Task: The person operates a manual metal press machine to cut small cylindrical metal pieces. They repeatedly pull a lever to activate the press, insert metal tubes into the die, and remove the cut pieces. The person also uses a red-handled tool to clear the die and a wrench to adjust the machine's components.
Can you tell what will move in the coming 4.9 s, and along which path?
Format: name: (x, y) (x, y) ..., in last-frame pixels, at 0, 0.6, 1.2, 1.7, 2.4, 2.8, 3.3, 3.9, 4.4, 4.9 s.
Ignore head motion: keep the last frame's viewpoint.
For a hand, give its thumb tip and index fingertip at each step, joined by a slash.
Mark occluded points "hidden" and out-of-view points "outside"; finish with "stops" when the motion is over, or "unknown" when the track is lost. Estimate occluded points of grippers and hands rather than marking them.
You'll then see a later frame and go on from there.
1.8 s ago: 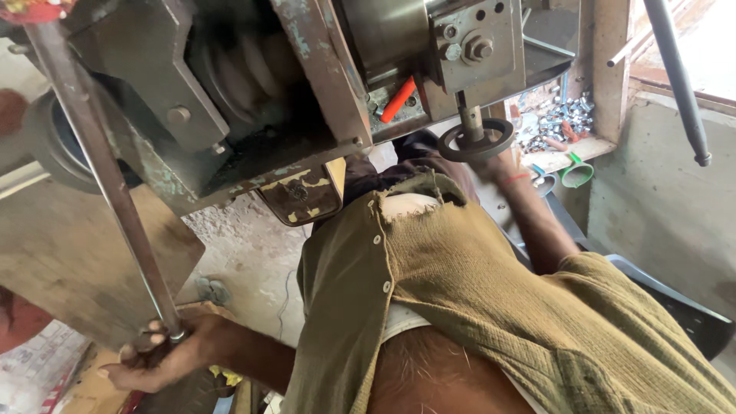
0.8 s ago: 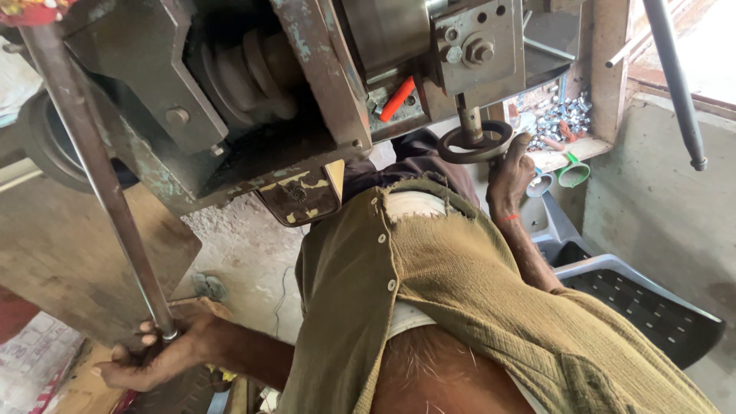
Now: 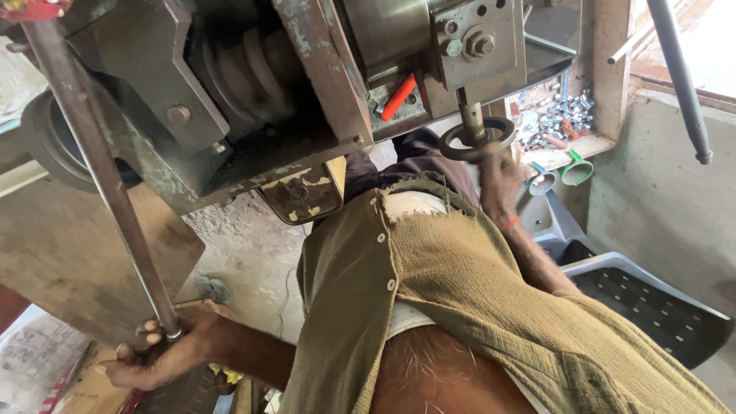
left hand: (127, 358)/(100, 364) (152, 316)/(117, 363) (158, 308)/(106, 359) (147, 314)/(107, 362) (98, 371)/(114, 351) (136, 316)/(89, 358) (102, 368)/(121, 349) (131, 338)/(92, 375) (98, 374)/(126, 355) (98, 370)/(129, 351)
right hand: (494, 146)/(475, 163) (444, 158)/(449, 157) (498, 149)/(491, 147) (513, 137)/(485, 158) (537, 126)/(507, 159) (464, 154)/(460, 164) (452, 165)/(450, 169) (492, 145)/(485, 141) (512, 136)/(481, 155) (536, 128)/(505, 161)

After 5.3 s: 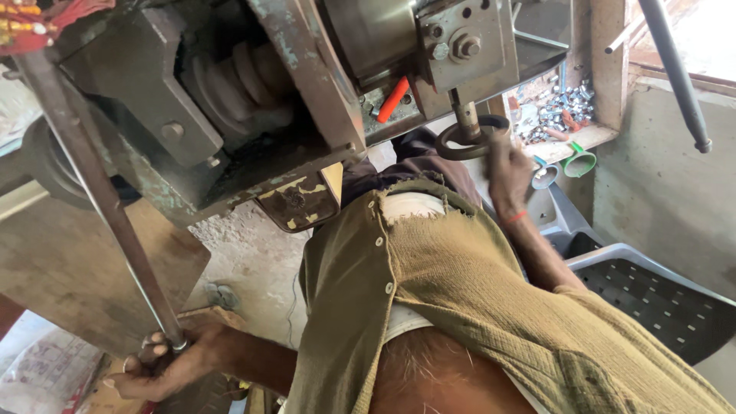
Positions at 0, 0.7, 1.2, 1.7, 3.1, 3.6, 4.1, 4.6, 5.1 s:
left hand: (124, 380)/(120, 373) (126, 385)/(140, 352) (150, 333)/(110, 378) (119, 385)/(109, 367) (143, 330)/(101, 373) (124, 383)/(142, 357) (140, 331)/(104, 374) (112, 382)/(136, 362) (108, 381)/(135, 362)
right hand: (499, 136)/(484, 160) (452, 150)/(455, 142) (494, 147)/(490, 142) (511, 130)/(479, 154) (485, 137)/(479, 139) (471, 143)/(474, 132) (452, 141)/(454, 139) (521, 129)/(490, 157) (531, 120)/(502, 152)

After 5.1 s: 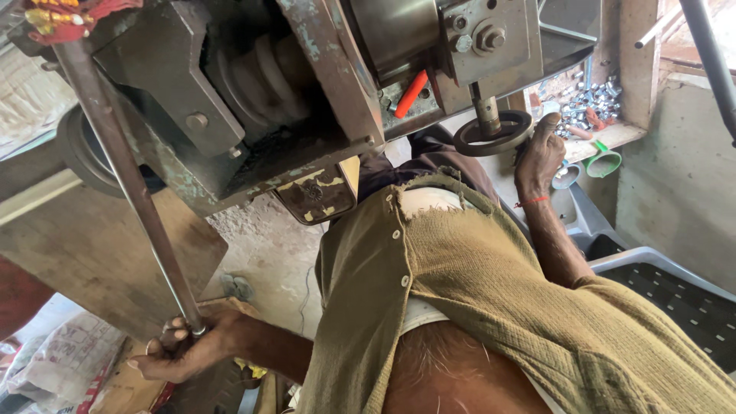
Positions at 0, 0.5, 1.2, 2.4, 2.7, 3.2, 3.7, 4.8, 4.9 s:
long steel lever with knob: (135, 187) (131, 187) (136, 181) (228, 172) (222, 157) (198, 160) (201, 158) (234, 172) (253, 181)
small metal ring: hidden hidden hidden hidden hidden (625, 60) (601, 108) (530, 129) (519, 142)
left hand: (132, 364)/(157, 348) (178, 319)/(147, 353) (175, 347)/(150, 347) (303, 292)/(296, 274) (299, 284)/(298, 269) (286, 282)/(291, 268) (289, 281)/(291, 270) (338, 268)/(321, 264) (391, 256)/(373, 249)
right hand: (558, 118)/(525, 151) (450, 152)/(453, 153) (509, 150)/(492, 156) unknown

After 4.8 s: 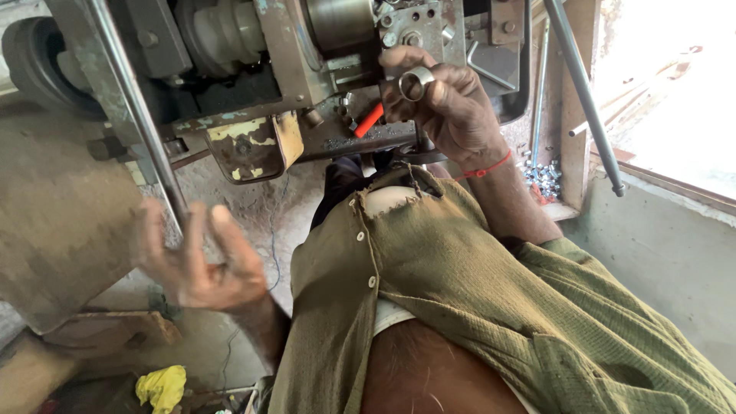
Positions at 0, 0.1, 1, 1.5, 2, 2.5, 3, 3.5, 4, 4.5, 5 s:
long steel lever with knob: (140, 115) (171, 139) stops
red-handled tool: (369, 120) (369, 120) (369, 120) (369, 120) (369, 120) (369, 120) (433, 130) (525, 145) (436, 132) (415, 135) (419, 145)
small metal ring: (415, 84) (403, 92) (340, 153) (336, 162) (324, 197) (338, 187) (342, 181) (360, 130) (363, 138) (365, 141) (368, 140)
left hand: (221, 210)/(202, 201) (281, 206)/(260, 189) (338, 173)/(332, 133) (345, 183)/(328, 151) (296, 194)/(337, 192) (344, 201)/(334, 179) (319, 176)/(353, 167) (365, 151)/(339, 105) (364, 154)/(348, 120) (362, 155)/(352, 126) (361, 153)/(362, 128)
right hand: (436, 94)/(422, 91) (426, 102)/(411, 99) (493, 88)/(458, 109) (447, 128)/(448, 118) (408, 151)/(402, 124) (413, 139)/(408, 116) (424, 141)/(425, 116) (545, 129)/(529, 130) (416, 160)/(423, 123) (396, 161)/(405, 134) (403, 162)/(404, 138)

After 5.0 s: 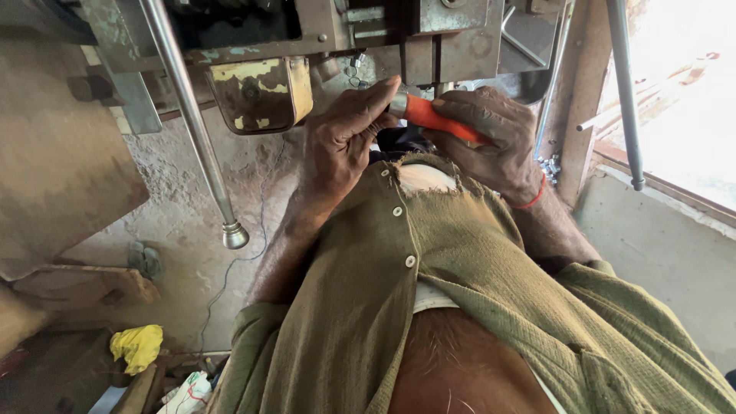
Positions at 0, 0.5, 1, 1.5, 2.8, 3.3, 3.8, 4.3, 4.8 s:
red-handled tool: (442, 120) (439, 127) (438, 130) (441, 127) (442, 124) (438, 137) (438, 139) (438, 135) (434, 142)
small metal ring: (398, 103) (397, 116) (395, 119) (400, 114) (402, 107) (401, 126) (402, 129) (399, 124) (400, 132)
left hand: (386, 117)/(394, 87) (403, 133)/(407, 95) (400, 133)/(408, 106) (407, 131)/(405, 91) (414, 128)/(407, 64) (408, 147)/(409, 112) (414, 151)/(410, 118) (414, 145)/(408, 114) (414, 156)/(413, 128)
right hand: (431, 134)/(438, 106) (431, 142)/(439, 113) (427, 146)/(438, 114) (435, 140)/(444, 114) (442, 142)/(445, 106) (428, 152)/(434, 121) (432, 155)/(437, 122) (433, 153)/(438, 118) (429, 159)/(433, 129)

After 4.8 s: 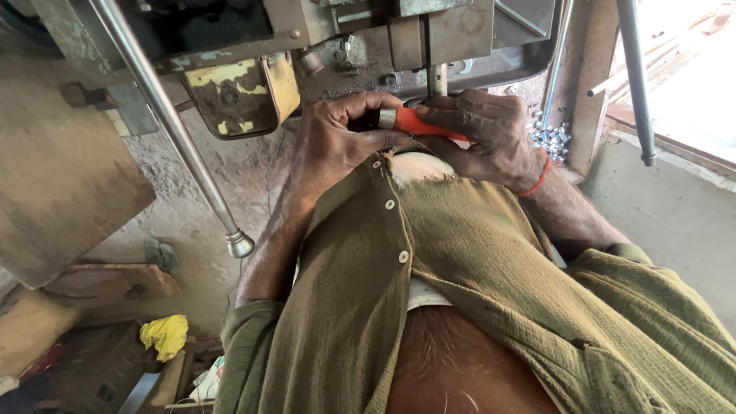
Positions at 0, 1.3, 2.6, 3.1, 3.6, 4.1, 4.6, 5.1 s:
red-handled tool: (428, 124) (488, 93) outside (506, 70) (476, 72) (474, 70) (475, 64) (455, 75)
small metal ring: (388, 118) (370, 125) hidden hidden hidden hidden hidden hidden
small metal ring: hidden hidden outside (436, 84) (404, 86) (403, 84) (398, 86) (416, 96)
left hand: (403, 143)/(401, 113) (387, 139)/(386, 120) (381, 119)/(378, 94) (440, 119)/(427, 55) (407, 109)/(395, 54) (401, 109)/(374, 47) (402, 107)/(363, 47) (413, 121)/(410, 73)
right hand: (420, 145)/(422, 113) (477, 106)/(485, 71) outside (455, 91)/(483, 74) (416, 96)/(452, 83) (414, 98)/(454, 86) (411, 92)/(451, 73) (434, 76)/(445, 70)

